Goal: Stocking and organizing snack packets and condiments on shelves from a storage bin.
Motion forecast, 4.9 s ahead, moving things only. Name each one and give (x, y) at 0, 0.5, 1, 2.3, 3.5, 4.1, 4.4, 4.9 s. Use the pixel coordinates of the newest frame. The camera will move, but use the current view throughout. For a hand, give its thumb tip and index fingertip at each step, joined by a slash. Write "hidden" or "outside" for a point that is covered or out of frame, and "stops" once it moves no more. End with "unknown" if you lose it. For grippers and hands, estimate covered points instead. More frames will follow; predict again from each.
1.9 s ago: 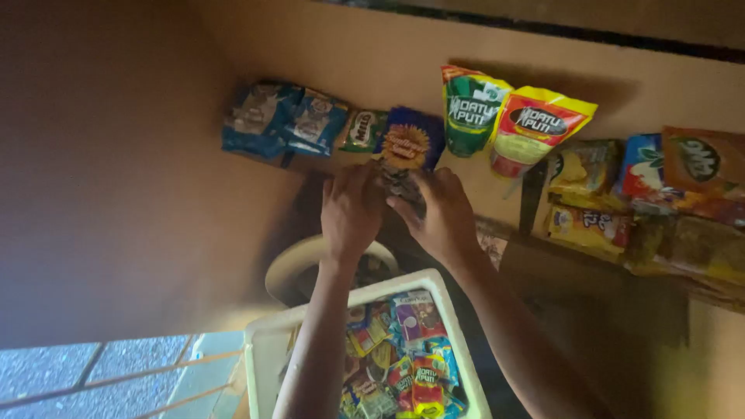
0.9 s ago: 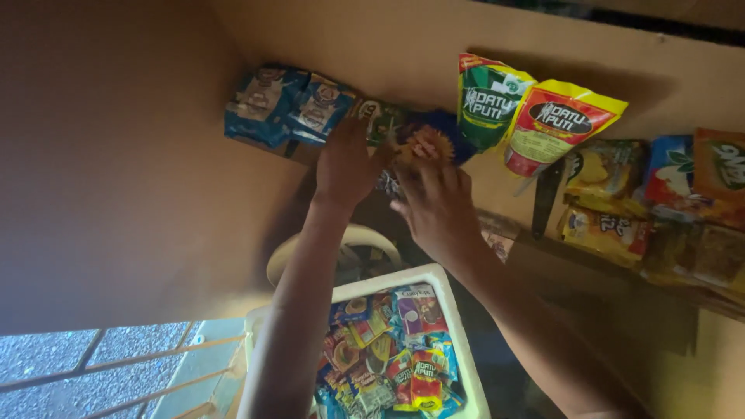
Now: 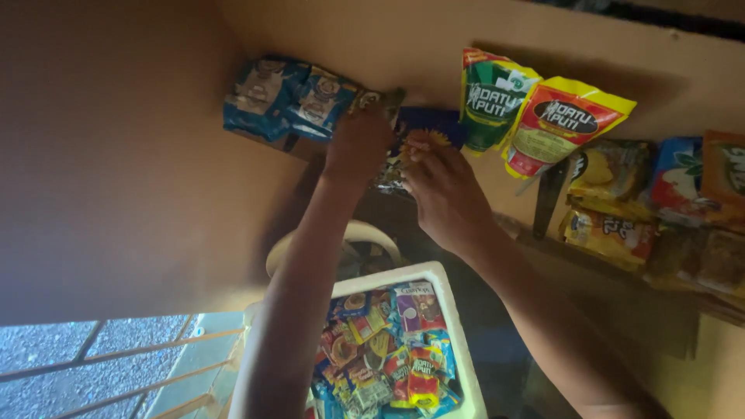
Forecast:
blue sunflower seeds packet: (421, 144) (435, 154) hidden hidden (450, 172) stops
green Milo sachet: (375, 108) (389, 144) hidden hidden hidden hidden hidden hidden
left hand: (374, 137)/(374, 135) (384, 181)/(381, 147) (348, 408)/(341, 397) outside outside outside outside outside
right hand: (411, 188)/(408, 171) (400, 227)/(403, 179) (395, 404)/(393, 390) outside outside outside outside outside

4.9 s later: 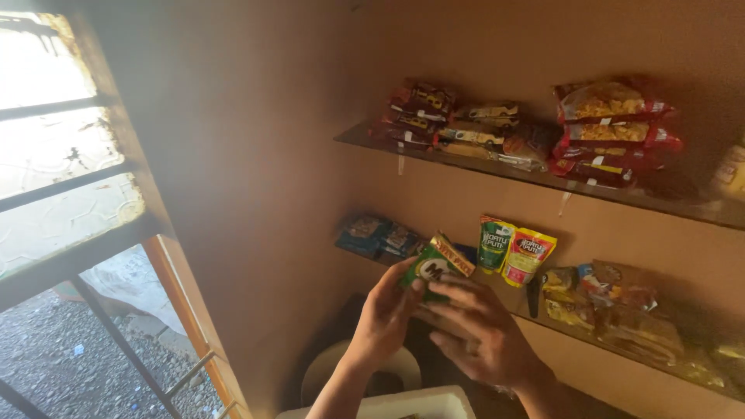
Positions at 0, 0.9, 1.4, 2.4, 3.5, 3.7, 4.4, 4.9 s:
green Milo twin sachet: (436, 269) (441, 242) (432, 235) hidden hidden hidden (431, 239) (431, 239)
green Milo twin sachet: hidden hidden hidden hidden outside outside (378, 327) (446, 272)
left hand: (420, 287)/(424, 263) (421, 242)/(419, 237) (419, 229)/(417, 231) (345, 387)/(348, 378) outside outside (369, 327)/(378, 327) (436, 280)/(434, 271)
right hand: (438, 326)/(433, 299) (454, 251)/(463, 229) (446, 238)/(445, 229) (384, 384)/(380, 376) outside outside (445, 367)/(439, 353) (459, 271)/(454, 256)

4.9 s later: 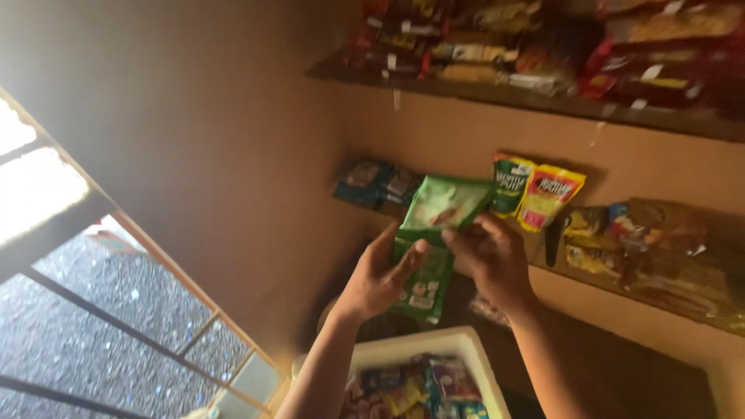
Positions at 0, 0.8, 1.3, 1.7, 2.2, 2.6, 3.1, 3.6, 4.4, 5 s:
green Milo twin sachet: (433, 239) (431, 234) (418, 229) (420, 244) (429, 299) (439, 262) (424, 174) (418, 177) hidden hidden
left hand: (421, 250)/(422, 236) (427, 270)/(420, 204) (385, 236)/(385, 196) (409, 285)/(412, 244) (405, 290)/(415, 291) (424, 251)/(425, 248) (411, 176)/(412, 160) (418, 181)/(417, 163) (392, 418)/(389, 398) outside
right hand: (447, 238)/(443, 220) (481, 241)/(459, 214) (449, 236)/(451, 207) (421, 272)/(434, 257) (438, 303)/(447, 269) (452, 257)/(457, 242) (432, 183)/(439, 157) (432, 183)/(428, 166) outside outside

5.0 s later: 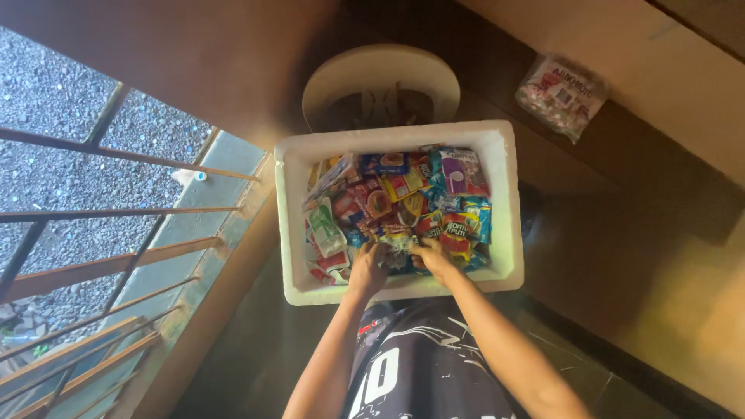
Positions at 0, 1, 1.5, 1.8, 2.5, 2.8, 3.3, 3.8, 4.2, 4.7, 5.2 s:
blue sunflower seeds packet: (397, 244) outside hidden hidden hidden outside outside outside outside outside outside
right hand: (410, 244)/(409, 244) outside unknown

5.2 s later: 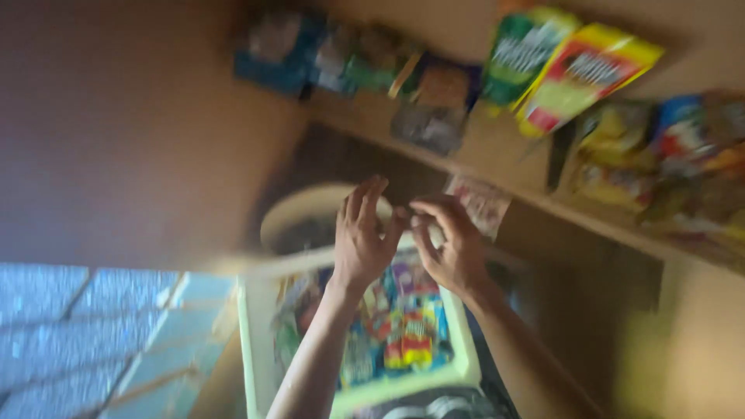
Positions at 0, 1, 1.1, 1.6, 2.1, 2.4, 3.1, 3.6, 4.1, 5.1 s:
blue sunflower seeds packet: hidden (358, 347) (356, 345) (367, 312) (544, 272) outside outside (659, 209) (395, 243) (442, 82)
left hand: (399, 212)/(382, 180) (346, 361)/(337, 344) (345, 363)/(332, 342) (359, 315)/(363, 303) (657, 386)/(613, 308) unknown
right hand: (417, 222)/(416, 203) (363, 346)/(371, 337) (365, 347)/(370, 340) (394, 343)/(395, 323) (612, 380)/(596, 321) outside/(737, 346) outside outside (406, 364)/(425, 296) (464, 92)/(466, 73)

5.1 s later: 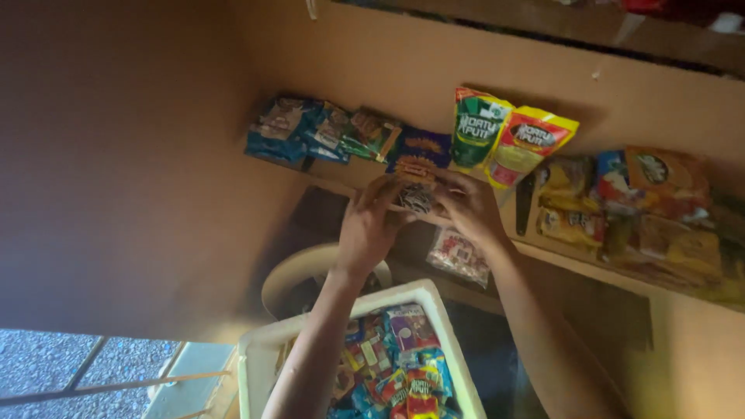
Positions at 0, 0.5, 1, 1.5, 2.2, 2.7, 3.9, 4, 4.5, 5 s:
blue sunflower seeds packet: (416, 180) (419, 154) (420, 180) (420, 180) (420, 180) (420, 180) (420, 180) (420, 180) hidden hidden
yellow and brown sachet: hidden hidden hidden (369, 357) (375, 362) (389, 408) outside outside outside outside
left hand: (408, 214)/(402, 180) (404, 186)/(404, 160) (384, 319)/(382, 305) outside/(365, 411) outside/(372, 403) (385, 410)/(385, 402) outside outside outside outside
right hand: (432, 188)/(432, 173) (438, 174)/(441, 159) (400, 329)/(390, 307) (398, 417)/(396, 403) (376, 379)/(384, 356) outside/(387, 413) outside outside unknown

